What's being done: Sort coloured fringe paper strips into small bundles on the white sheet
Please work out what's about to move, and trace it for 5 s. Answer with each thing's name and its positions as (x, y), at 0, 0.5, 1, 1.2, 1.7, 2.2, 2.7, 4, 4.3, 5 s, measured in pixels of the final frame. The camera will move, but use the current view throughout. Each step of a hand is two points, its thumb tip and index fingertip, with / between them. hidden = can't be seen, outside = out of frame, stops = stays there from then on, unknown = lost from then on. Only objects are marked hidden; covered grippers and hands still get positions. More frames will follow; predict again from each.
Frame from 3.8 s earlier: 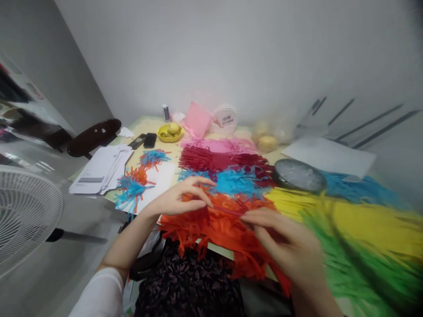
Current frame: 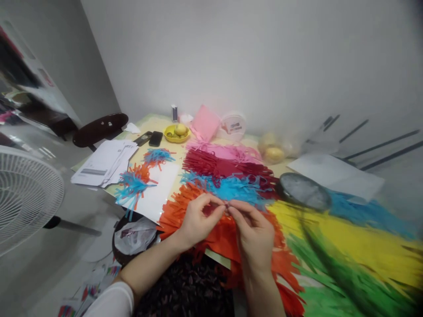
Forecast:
dark red fringed paper strip: (223, 210) (221, 214) (223, 210) (223, 211) (215, 202) (145, 159) (152, 158) stops
dark red fringed paper strip: hidden hidden hidden hidden hidden hidden (225, 166) (224, 158) (198, 133) (218, 186)
left hand: (224, 206)/(225, 209) (226, 213)/(221, 214) (221, 210)/(222, 207) (227, 216)/(226, 208) (205, 200)/(207, 198) (165, 153)/(165, 153) (220, 165)/(223, 167) (221, 146)/(222, 144) (185, 117)/(187, 116) (202, 186)/(209, 180)
right hand: (229, 207)/(230, 206) (226, 208)/(225, 214) (224, 210)/(224, 210) (228, 209)/(226, 211) (223, 202)/(222, 209) (237, 191)/(237, 193) (227, 168)/(229, 166) (219, 168)/(221, 163) unknown

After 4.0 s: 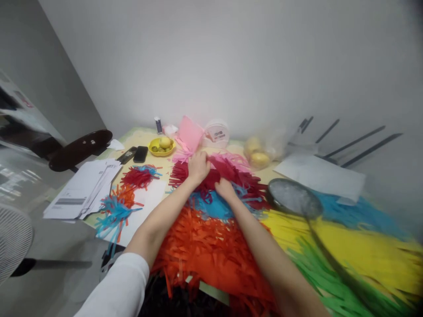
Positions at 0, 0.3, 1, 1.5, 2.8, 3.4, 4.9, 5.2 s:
dark red fringed paper strip: (210, 172) (180, 150) (203, 213) (222, 240) (228, 259) (216, 248) stops
left hand: (205, 161)/(206, 159) (165, 135)/(167, 134) (186, 215)/(192, 207) (186, 230)/(208, 220) (200, 263)/(195, 258) (194, 238)/(202, 235) (195, 244)/(204, 240) (194, 246)/(195, 247)

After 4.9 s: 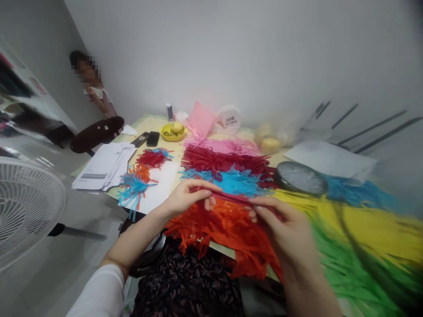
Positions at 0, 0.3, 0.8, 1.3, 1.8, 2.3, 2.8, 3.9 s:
dark red fringed paper strip: (231, 198) (231, 199) (228, 197) (229, 199) (229, 214) (224, 203) (219, 199) (199, 183)
left hand: (215, 193)/(221, 195) (214, 195)/(213, 199) (213, 196)/(211, 196) (214, 197)/(218, 201) (222, 217)/(227, 217) (212, 202)/(222, 207) (213, 192)/(221, 192) (203, 164)/(202, 165)
right hand: (251, 205)/(248, 202) (251, 204)/(247, 206) (243, 203)/(243, 202) (245, 205)/(242, 206) (243, 219)/(231, 224) (229, 211)/(221, 203) (218, 201)/(214, 198) (282, 163)/(284, 166)

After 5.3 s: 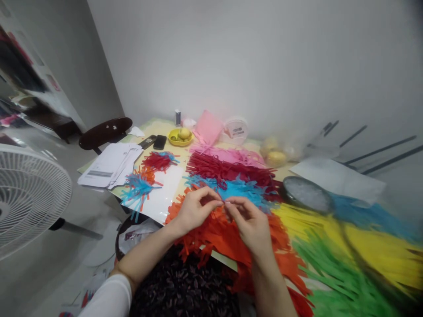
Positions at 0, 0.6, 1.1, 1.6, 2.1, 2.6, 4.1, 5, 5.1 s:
dark red fringed paper strip: (221, 207) (224, 205) (219, 204) (221, 201) (135, 185) (138, 179) stops
pink fringed paper strip: hidden hidden hidden hidden hidden hidden (233, 153) (228, 149) (227, 138)
left hand: (223, 201)/(221, 203) (224, 204)/(227, 205) (222, 206)/(224, 201) (218, 204)/(221, 202) (132, 176)/(139, 172) (151, 189)/(155, 190) unknown
right hand: (225, 202)/(224, 203) (227, 203)/(225, 206) (222, 204)/(223, 205) (230, 201)/(233, 205) (222, 203)/(225, 198) (228, 195)/(228, 193) (235, 159)/(235, 155) (223, 160)/(224, 155) (222, 158)/(223, 155)

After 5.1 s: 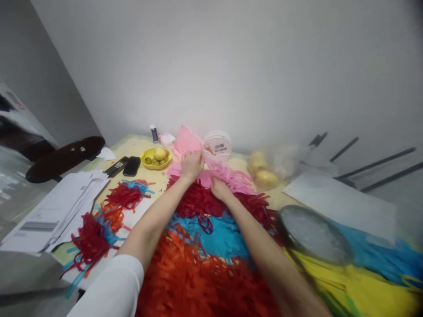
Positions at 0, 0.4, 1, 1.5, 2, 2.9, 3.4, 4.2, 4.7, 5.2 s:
pink fringed paper strip: (206, 164) (169, 140) (196, 282) outside outside outside outside outside outside outside
left hand: (200, 157)/(200, 157) (150, 132)/(151, 133) (175, 273)/(185, 265) outside/(203, 315) outside outside outside outside outside outside
right hand: (205, 186)/(206, 180) (208, 183)/(210, 180) (218, 294)/(205, 277) outside outside outside outside outside outside outside

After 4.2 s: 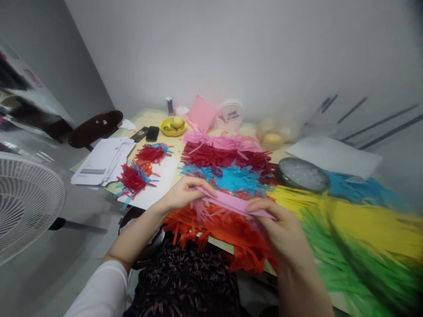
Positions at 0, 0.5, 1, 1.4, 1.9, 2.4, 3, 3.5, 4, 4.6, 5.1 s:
pink fringed paper strip: (229, 203) (228, 203) (227, 204) (227, 204) (229, 205) (230, 202) (228, 201) (231, 200) (226, 209) (233, 217) (243, 203)
left hand: (215, 194)/(215, 199) (216, 196)/(208, 198) (213, 201)/(209, 199) (213, 198)/(208, 197) (218, 198)/(221, 199) (215, 198)/(216, 205) (214, 198)/(212, 198) (215, 196)/(221, 197) (216, 206)/(216, 210) (220, 208)/(225, 215) (239, 186)/(245, 189)
right hand: (250, 212)/(246, 212) (251, 213)/(241, 218) (240, 206)/(239, 204) (244, 206)/(242, 207) (245, 210)/(240, 207) (248, 210)/(243, 212) (242, 206)/(241, 207) (247, 206)/(242, 204) (250, 213)/(242, 214) (233, 211)/(225, 212) (241, 189)/(234, 188)

